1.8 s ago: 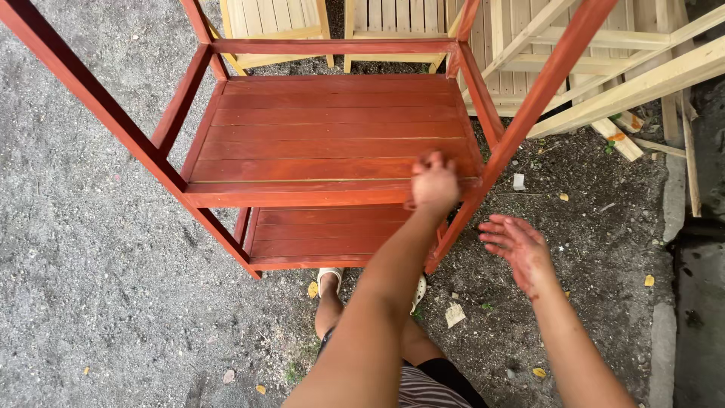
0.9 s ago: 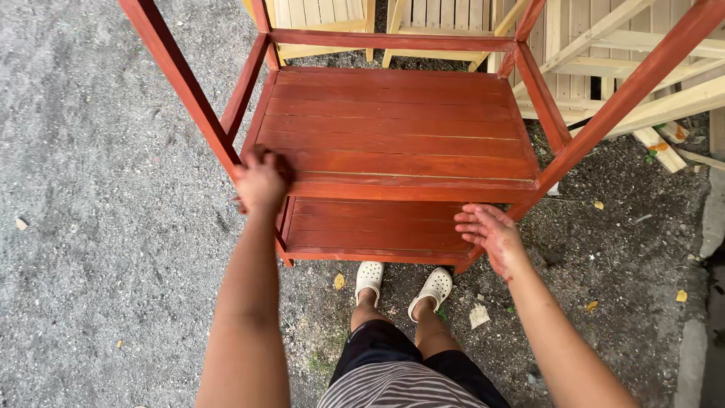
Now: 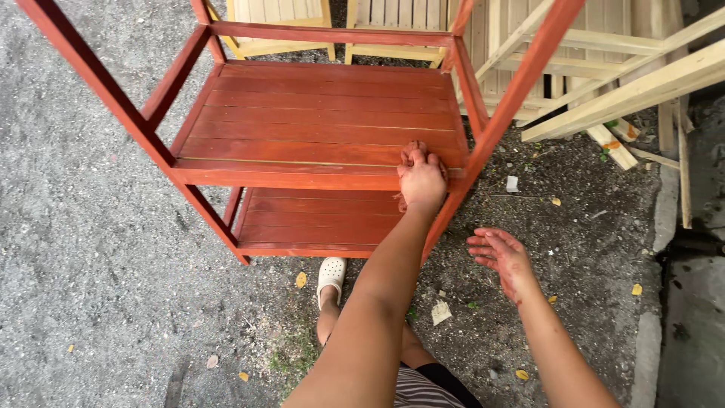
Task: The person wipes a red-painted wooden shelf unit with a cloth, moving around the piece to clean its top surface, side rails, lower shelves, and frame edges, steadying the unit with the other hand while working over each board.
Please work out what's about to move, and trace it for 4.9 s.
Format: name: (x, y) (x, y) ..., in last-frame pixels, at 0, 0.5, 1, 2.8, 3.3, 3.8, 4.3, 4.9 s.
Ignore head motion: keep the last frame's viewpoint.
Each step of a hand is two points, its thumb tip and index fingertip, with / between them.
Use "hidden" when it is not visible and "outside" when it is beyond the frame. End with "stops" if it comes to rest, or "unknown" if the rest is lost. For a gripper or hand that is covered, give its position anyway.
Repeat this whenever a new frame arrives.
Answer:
reddish-brown cloth: (417, 168) (451, 171) (517, 107) hidden (449, 130) (442, 146) outside outside
left hand: (441, 165)/(431, 158) (469, 161)/(455, 153) (513, 73)/(500, 65) unknown
right hand: (489, 232)/(477, 231) (490, 233)/(477, 231) (502, 224)/(490, 221) (558, 199)/(543, 194) (509, 192)/(495, 189) (470, 170)/(458, 167) (525, 186)/(510, 182) (512, 196)/(499, 193)

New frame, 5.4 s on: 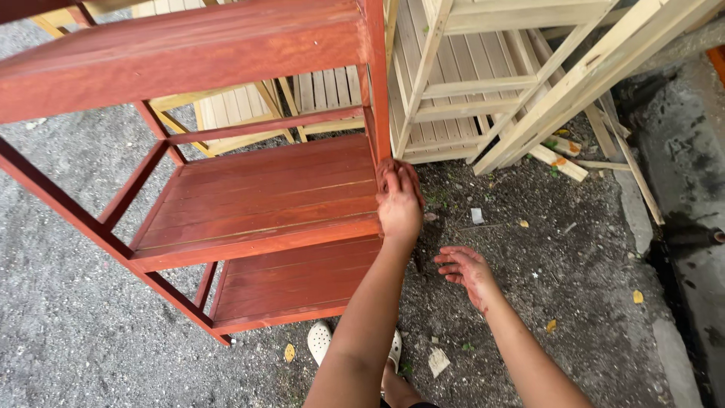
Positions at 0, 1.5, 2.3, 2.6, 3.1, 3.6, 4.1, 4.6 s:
reddish-brown cloth: (399, 184) (365, 261) outside outside (110, 231) outside (132, 265) (109, 258)
left hand: (414, 193)/(399, 167) (364, 258)/(360, 240) outside outside (124, 236)/(115, 216) outside (148, 264)/(140, 248) (116, 253)/(99, 237)
right hand: (454, 253)/(444, 251) (408, 228)/(400, 228) (241, 212)/(235, 213) (224, 218)/(220, 220) (209, 237)/(206, 241) (208, 235)/(206, 239) (235, 246)/(233, 250) (247, 224)/(244, 227)

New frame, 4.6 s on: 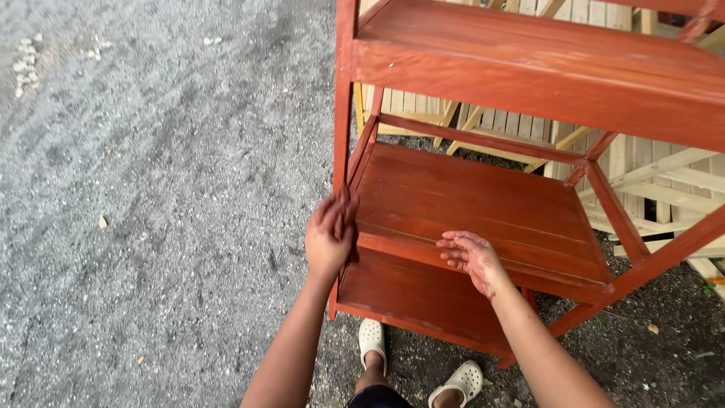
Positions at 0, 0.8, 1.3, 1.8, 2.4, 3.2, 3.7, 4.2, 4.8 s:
reddish-brown cloth: (341, 223) (639, 99) outside (436, 72) (316, 187) (387, 314) outside outside outside
red wooden shelf unit: (481, 198) (481, 198) (481, 198) (481, 198) (487, 192) (481, 245) (482, 277) (496, 324) (490, 354)
left hand: (348, 221)/(341, 201) (641, 137)/(651, 89) (712, 156)/outside (443, 76)/(436, 47) (319, 179)/(305, 161) (374, 297)/(380, 283) (359, 399)/(365, 375) outside outside
right hand: (459, 238)/(447, 237) (613, 288)/(594, 278) (645, 314)/(625, 301) (581, 244)/(560, 232) (630, 139)/(568, 104) (619, 257)/(559, 203) (569, 361)/(532, 315) outside outside

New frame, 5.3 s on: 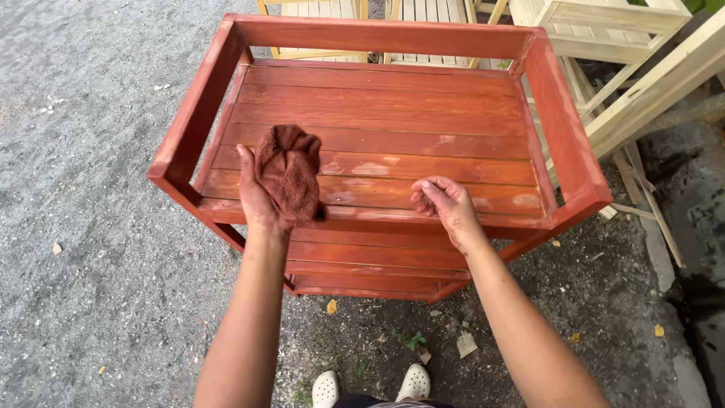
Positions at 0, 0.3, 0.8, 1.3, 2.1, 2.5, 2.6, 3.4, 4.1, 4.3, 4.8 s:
reddish-brown cloth: (289, 172) (350, 156) (335, 112) (289, 50) (269, 42) (391, 43) (431, 47) (323, 40) (414, 44) (502, 60) (521, 89)
red wooden shelf unit: (379, 181) (377, 180) (378, 171) (375, 163) (377, 159) (371, 164) (370, 165) (372, 159) (368, 155) (356, 145) (366, 139)
left hand: (235, 148)/(290, 128) (328, 153)/(343, 129) (324, 102)/(316, 85) (276, 26)/(272, 22) (249, 14)/(260, 15) (374, 18)/(372, 27) (416, 25)/(409, 35) (310, 25)/(315, 19) (397, 23)/(406, 23) (483, 30)/(488, 33) (531, 72)/(538, 79)
right hand: (427, 184)/(418, 188) (445, 160)/(436, 165) (427, 128)/(429, 125) (416, 141)/(432, 113) (398, 138)/(410, 112) (437, 147)/(452, 124) (445, 152)/(461, 129) (432, 144)/(446, 123) (454, 153)/(471, 133) (463, 164)/(481, 144) (472, 174)/(491, 157)

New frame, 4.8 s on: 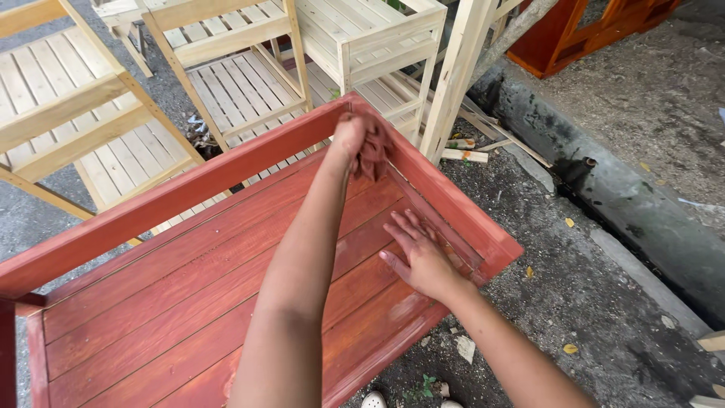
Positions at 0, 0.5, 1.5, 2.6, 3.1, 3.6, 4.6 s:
reddish-brown cloth: (369, 144) (339, 142) (435, 237) (468, 289) (461, 260) (460, 264) (168, 372)
red wooden shelf unit: (255, 289) (249, 282) (245, 328) (267, 365) (257, 357) (273, 349) (303, 326)
left hand: (369, 126)/(378, 129) (342, 116)/(349, 120) (443, 206)/(442, 205) (478, 275)/(473, 255) (465, 236)/(454, 226) (464, 243)/(466, 240) (170, 367)/(167, 344)
right hand: (383, 256)/(388, 226) (387, 267)/(392, 238) (388, 327)/(385, 293) (418, 381)/(410, 344) (437, 377)/(426, 338) (413, 355)/(404, 327) (230, 375)/(219, 356)

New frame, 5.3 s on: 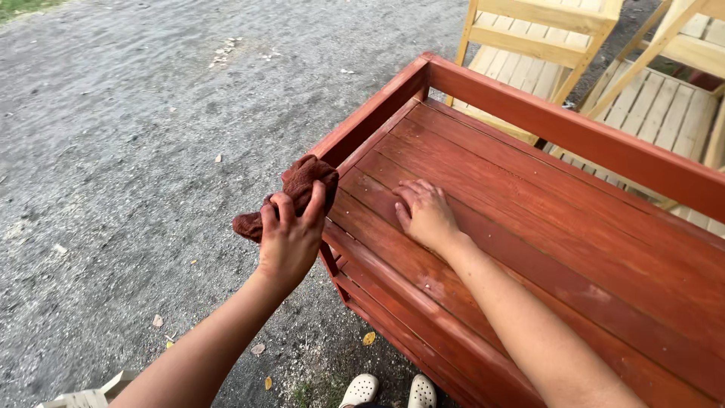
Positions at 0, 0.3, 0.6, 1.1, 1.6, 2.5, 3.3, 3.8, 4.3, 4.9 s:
reddish-brown cloth: (297, 195) (304, 185) (348, 145) (406, 98) (360, 135) (261, 172) (387, 103) (435, 67) (366, 115) (243, 168)
red wooden shelf unit: (521, 255) (533, 244) (518, 243) (528, 238) (537, 248) (508, 232) (496, 217) (513, 233) (517, 255) (502, 266)
left hand: (308, 225)/(315, 191) (327, 204)/(322, 180) (369, 164)/(370, 139) (425, 110)/(426, 88) (372, 151)/(370, 134) (269, 177)/(274, 155) (386, 102)/(397, 92) (441, 64)/(443, 57) (362, 143)/(374, 113) (237, 161)/(269, 154)
right hand: (398, 205)/(398, 192) (411, 201)/(411, 186) (427, 189)/(428, 174) (475, 190)/(480, 174) (438, 208)/(439, 189) (388, 204)/(386, 186) (409, 164)/(413, 145) (419, 183)/(428, 165) (386, 215)/(392, 195) (379, 235)/(383, 213)

